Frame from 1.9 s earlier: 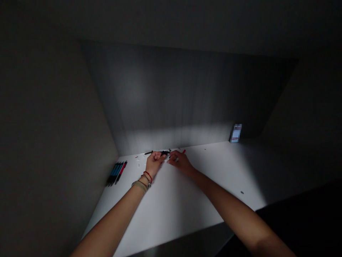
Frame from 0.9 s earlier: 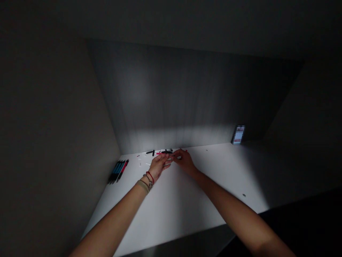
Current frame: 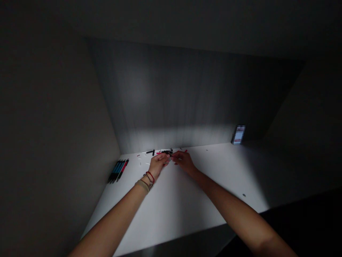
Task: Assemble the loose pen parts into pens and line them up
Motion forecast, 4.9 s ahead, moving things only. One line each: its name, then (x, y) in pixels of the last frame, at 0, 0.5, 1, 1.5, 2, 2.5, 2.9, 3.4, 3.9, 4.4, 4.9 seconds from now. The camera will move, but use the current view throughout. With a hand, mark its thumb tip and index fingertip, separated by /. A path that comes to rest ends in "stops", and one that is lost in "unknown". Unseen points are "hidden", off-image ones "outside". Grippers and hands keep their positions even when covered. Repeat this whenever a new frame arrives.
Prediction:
left hand: (171, 155)/(169, 157) (171, 156)/(168, 159) (173, 156)/(169, 160) (172, 156)/(169, 157) (174, 157)/(172, 155) (172, 157)/(170, 160) (171, 158)/(169, 162) (159, 162)/(162, 162) (156, 164)/(161, 165) (157, 165)/(163, 165) (154, 162)/(162, 156)

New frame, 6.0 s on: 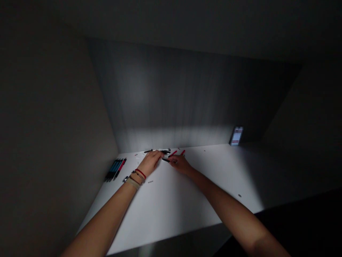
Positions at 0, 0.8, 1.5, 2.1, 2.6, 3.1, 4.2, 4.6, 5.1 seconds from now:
black pen grip section: (166, 160) (168, 155) (156, 149) (134, 150) (130, 150) (132, 148) hidden hidden hidden
white ink refill: hidden (163, 145) (153, 144) (129, 146) (127, 147) (129, 144) (155, 159) (157, 161) (159, 162)
left hand: (160, 158)/(164, 159) (158, 155)/(166, 150) (159, 151)/(157, 145) (134, 146)/(136, 148) (121, 146)/(135, 152) (127, 143)/(138, 151) (158, 162)/(159, 161) (157, 162)/(157, 163) (157, 165)/(157, 164)
right hand: (170, 163)/(167, 162) (168, 159)/(168, 158) (172, 155)/(171, 156) (170, 158)/(172, 161) (185, 147)/(186, 150) (185, 155)/(181, 152) (164, 167)/(160, 163) (174, 157)/(171, 155) (172, 160)/(168, 157)

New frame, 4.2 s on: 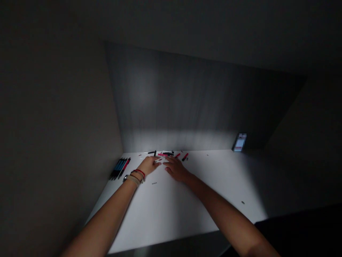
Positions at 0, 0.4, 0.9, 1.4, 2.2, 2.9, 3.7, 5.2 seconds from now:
red pen barrel with black grip: (177, 156) hidden hidden hidden (176, 160) (173, 161) (172, 160) (165, 162)
white ink refill: (158, 161) (160, 162) (162, 164) (163, 162) (165, 162) (163, 156) (164, 156) (160, 154)
left hand: (162, 164)/(162, 162) (160, 163)/(160, 164) (160, 166)/(160, 166) (163, 164)/(163, 164) (165, 165)/(165, 166) (168, 161)/(168, 162) (172, 160)/(171, 159) (167, 156)/(167, 156)
right hand: (167, 168)/(163, 164) (178, 160)/(174, 158) (175, 163)/(171, 159) (174, 163)/(169, 161) (175, 163)/(172, 161) (167, 164)/(169, 162) (169, 163)/(169, 162) (175, 155)/(173, 155)

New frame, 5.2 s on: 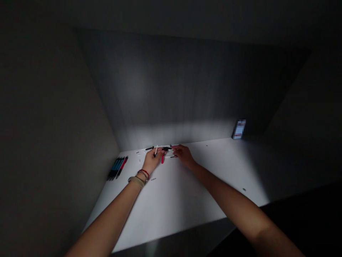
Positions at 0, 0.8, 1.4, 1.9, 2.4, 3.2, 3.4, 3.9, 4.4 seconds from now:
red pen barrel with black grip: (162, 157) (161, 148) (164, 149) (167, 151) (169, 153) (168, 159) (168, 159) (167, 158) (170, 151)
right hand: (172, 149)/(171, 149) (169, 165)/(167, 161) (170, 162)/(169, 164) (170, 156)/(166, 158) (170, 153)/(169, 154) (170, 149)/(168, 150) (171, 150)/(168, 150) (172, 148)/(170, 148) (176, 144)/(177, 147)

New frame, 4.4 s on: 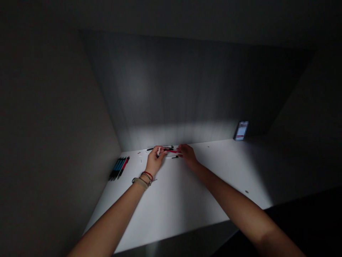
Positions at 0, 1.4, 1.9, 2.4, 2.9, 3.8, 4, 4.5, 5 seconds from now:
red pen barrel with black grip: (172, 151) (171, 149) (170, 150) (173, 152) (174, 152) (173, 153) (173, 153) (173, 156) (168, 160)
black pen grip section: (158, 156) (159, 158) (159, 158) (164, 162) (148, 153) (139, 155) (141, 155) (147, 155) (154, 154)
white ink refill: (159, 151) (162, 153) (162, 154) (167, 159) (151, 150) (142, 151) (144, 151) (143, 146) (153, 148)
left hand: (167, 151)/(165, 150) (167, 155)/(167, 152) (167, 155)/(167, 152) (173, 159)/(172, 161) (153, 152)/(153, 151) (141, 155)/(143, 154) (144, 154)/(146, 152) (156, 149)/(152, 147) (166, 153)/(162, 151)
right hand: (178, 145)/(178, 148) (179, 143)/(178, 144) (174, 149)/(171, 145) (173, 150)/(172, 147) (174, 150)/(173, 149) (172, 152)/(172, 151) (172, 152)/(172, 150) (170, 153)/(170, 151) (169, 154)/(168, 154)

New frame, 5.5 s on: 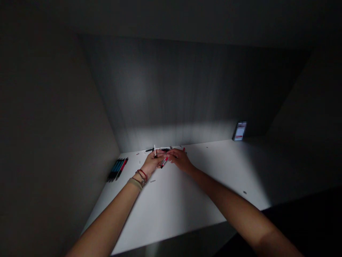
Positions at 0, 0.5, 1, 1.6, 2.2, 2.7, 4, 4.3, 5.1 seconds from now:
red pen barrel with black grip: (165, 161) (164, 161) (167, 157) (167, 156) (167, 156) (168, 157) (173, 151) (172, 154) hidden
black pen grip section: (156, 156) (155, 156) (159, 160) (158, 160) (159, 161) (160, 162) hidden hidden hidden
white ink refill: (155, 150) (154, 151) (162, 156) (161, 155) (162, 156) (163, 157) (165, 155) (165, 156) hidden
left hand: (168, 156)/(164, 153) (168, 156)/(165, 154) (169, 158)/(168, 155) (169, 157)/(168, 155) (169, 158)/(169, 155) (170, 158)/(171, 155) (163, 156)/(166, 156) (162, 158)/(166, 156) (164, 167)/(172, 153)
right hand: (167, 155)/(166, 156) (168, 155)/(168, 156) (169, 153)/(170, 154) (173, 149)/(173, 148) (171, 150)/(173, 150) (169, 152)/(170, 152) (170, 152)/(168, 151) (168, 156)/(167, 155) (167, 162)/(169, 164)

